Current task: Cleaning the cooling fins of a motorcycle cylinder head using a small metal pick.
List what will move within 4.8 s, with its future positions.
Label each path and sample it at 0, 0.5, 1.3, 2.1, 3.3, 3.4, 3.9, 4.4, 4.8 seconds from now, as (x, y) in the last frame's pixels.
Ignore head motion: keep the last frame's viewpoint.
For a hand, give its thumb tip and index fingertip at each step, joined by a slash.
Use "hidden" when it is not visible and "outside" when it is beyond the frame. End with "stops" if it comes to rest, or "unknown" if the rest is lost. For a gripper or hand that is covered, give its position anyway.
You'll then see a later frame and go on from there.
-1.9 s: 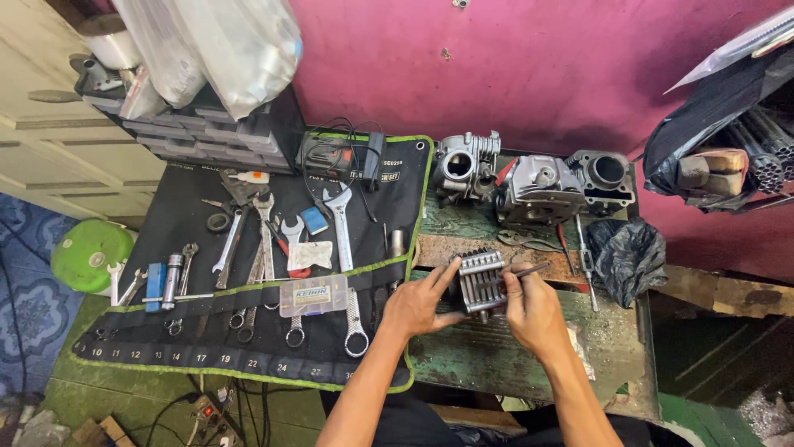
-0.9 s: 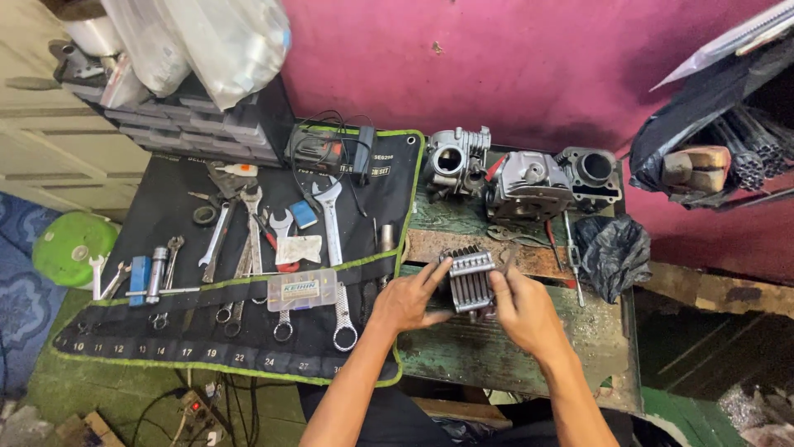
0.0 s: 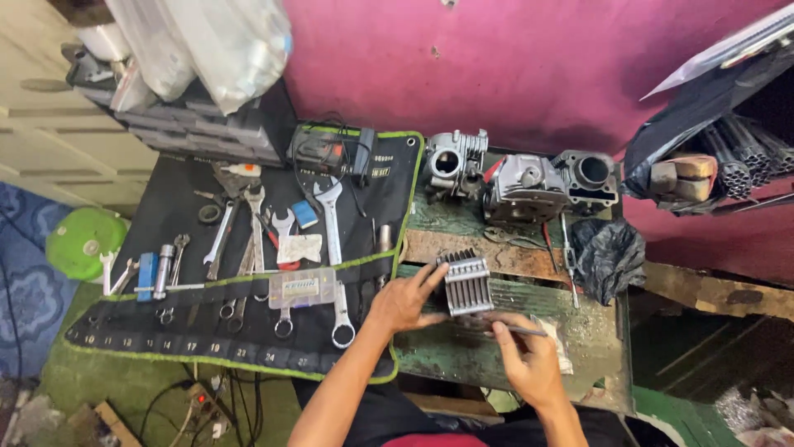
thin metal pick: (511, 327) (505, 338) (507, 338) (519, 334) (483, 358) (494, 354) (489, 353) (517, 340) (521, 337)
right hand: (498, 327)/(486, 320) (487, 335)/(478, 328) (492, 339)/(486, 326) (509, 328)/(508, 316) (473, 350)/(473, 328) (486, 344)/(488, 324) (480, 352)/(478, 334) (507, 340)/(497, 327) (509, 334)/(503, 322)

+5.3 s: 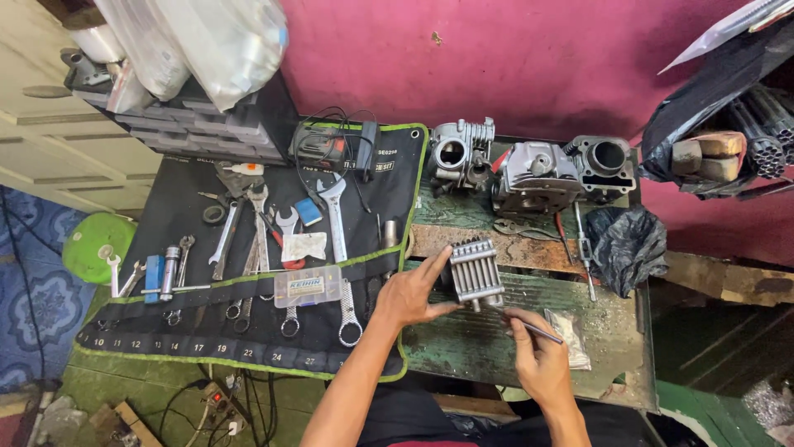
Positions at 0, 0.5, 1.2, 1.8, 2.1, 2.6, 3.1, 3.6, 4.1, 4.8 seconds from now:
thin metal pick: (525, 324) (521, 327) (534, 332) (537, 329) (538, 331) (538, 329) (523, 331) (526, 327) (529, 325) (558, 325)
right hand: (516, 323)/(506, 313) (513, 326)/(504, 315) (520, 333)/(517, 319) (527, 325)/(521, 315) (529, 326)/(521, 318) (527, 324)/(520, 314) (515, 330)/(508, 316) (519, 328)/(510, 315) (520, 325)/(511, 329) (545, 321)/(535, 312)

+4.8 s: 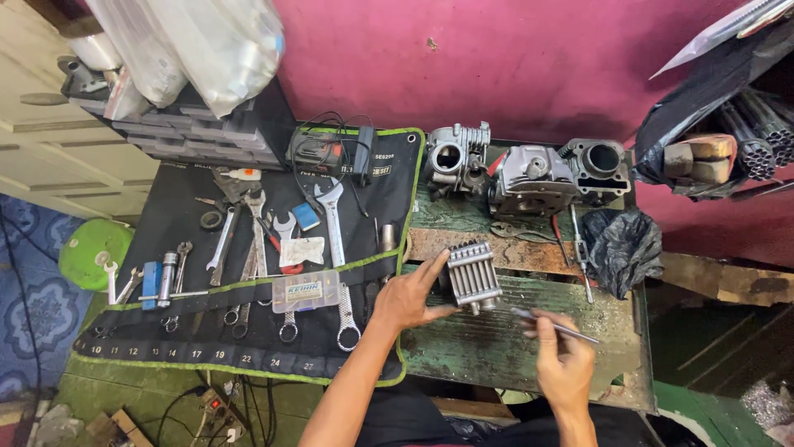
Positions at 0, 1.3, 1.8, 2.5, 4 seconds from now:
thin metal pick: (556, 327) (544, 306) (533, 314) (539, 302) (536, 309)
right hand: (543, 323)/(533, 314) (532, 302)/(531, 287) (519, 309)/(515, 292) (527, 300)/(523, 284) (519, 303)/(518, 290)

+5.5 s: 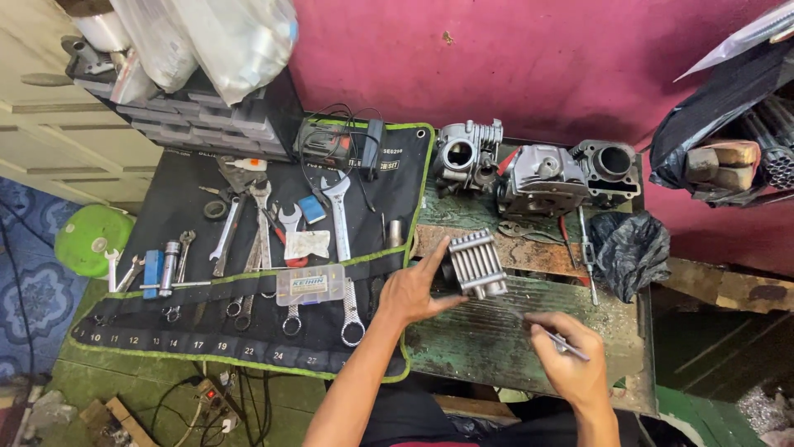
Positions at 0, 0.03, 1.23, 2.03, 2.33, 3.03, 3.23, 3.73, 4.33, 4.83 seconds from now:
thin metal pick: (552, 337) (551, 337) (510, 339) (500, 330) (523, 340) (524, 334) (502, 331) (487, 325) stops
left hand: (464, 299)/(448, 236) (464, 298)/(446, 234) (463, 290)/(442, 231) (464, 293)/(443, 234) (475, 298)/(464, 239) (477, 304)/(439, 234) (479, 307)/(441, 236) (478, 311)/(446, 242) stops
right hand: (534, 327)/(526, 319) (536, 329)/(527, 322) (500, 336)/(491, 327) (490, 329)/(484, 304) (514, 338)/(507, 323) (515, 334)/(516, 314) (489, 333)/(485, 318) (481, 326)/(478, 306) (478, 330)/(475, 310) (475, 328)/(466, 306)

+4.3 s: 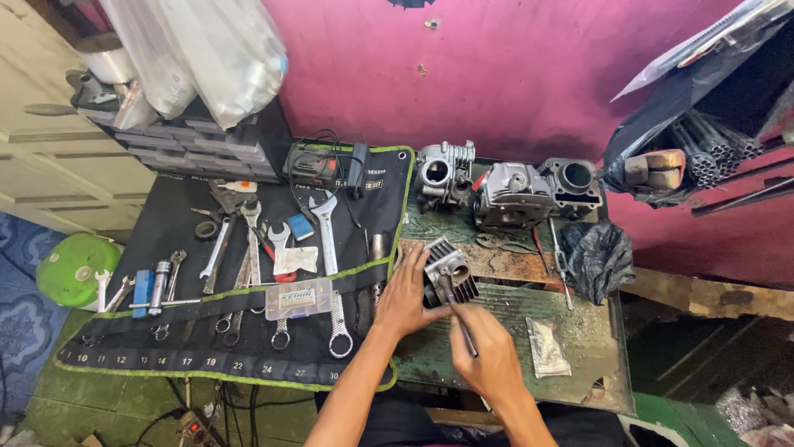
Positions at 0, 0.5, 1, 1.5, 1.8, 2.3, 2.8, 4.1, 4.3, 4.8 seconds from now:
thin metal pick: (462, 322) (458, 320) (468, 314) (466, 312) (467, 311) (462, 316) (478, 311) (476, 325) (474, 319) (477, 311)
right hand: (454, 325)/(451, 306) (452, 324)/(444, 304) (459, 311)/(451, 300) (457, 313)/(450, 298) (458, 310)/(453, 293) (452, 314)/(445, 292) (472, 313)/(463, 298) (467, 320)/(459, 309) (464, 316)/(459, 302) (466, 311)/(463, 299)

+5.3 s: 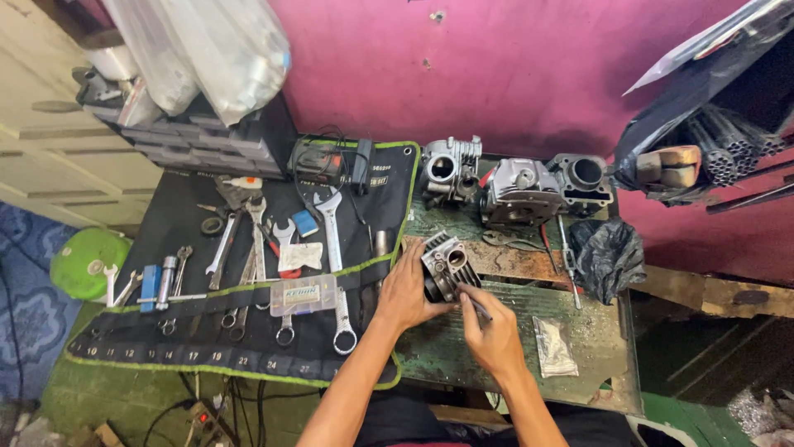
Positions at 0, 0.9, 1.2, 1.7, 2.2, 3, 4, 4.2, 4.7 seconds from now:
thin metal pick: (476, 304) (472, 299) (470, 285) (471, 299) (467, 305) (481, 300) (475, 286) (458, 301) (478, 306)
right hand: (463, 301)/(459, 286) (463, 296)/(460, 291) (459, 282)/(455, 279) (456, 290)/(449, 279) (457, 303)/(450, 290) (464, 295)/(460, 291) (458, 282)/(459, 284) (445, 298)/(449, 293) (463, 302)/(469, 312)

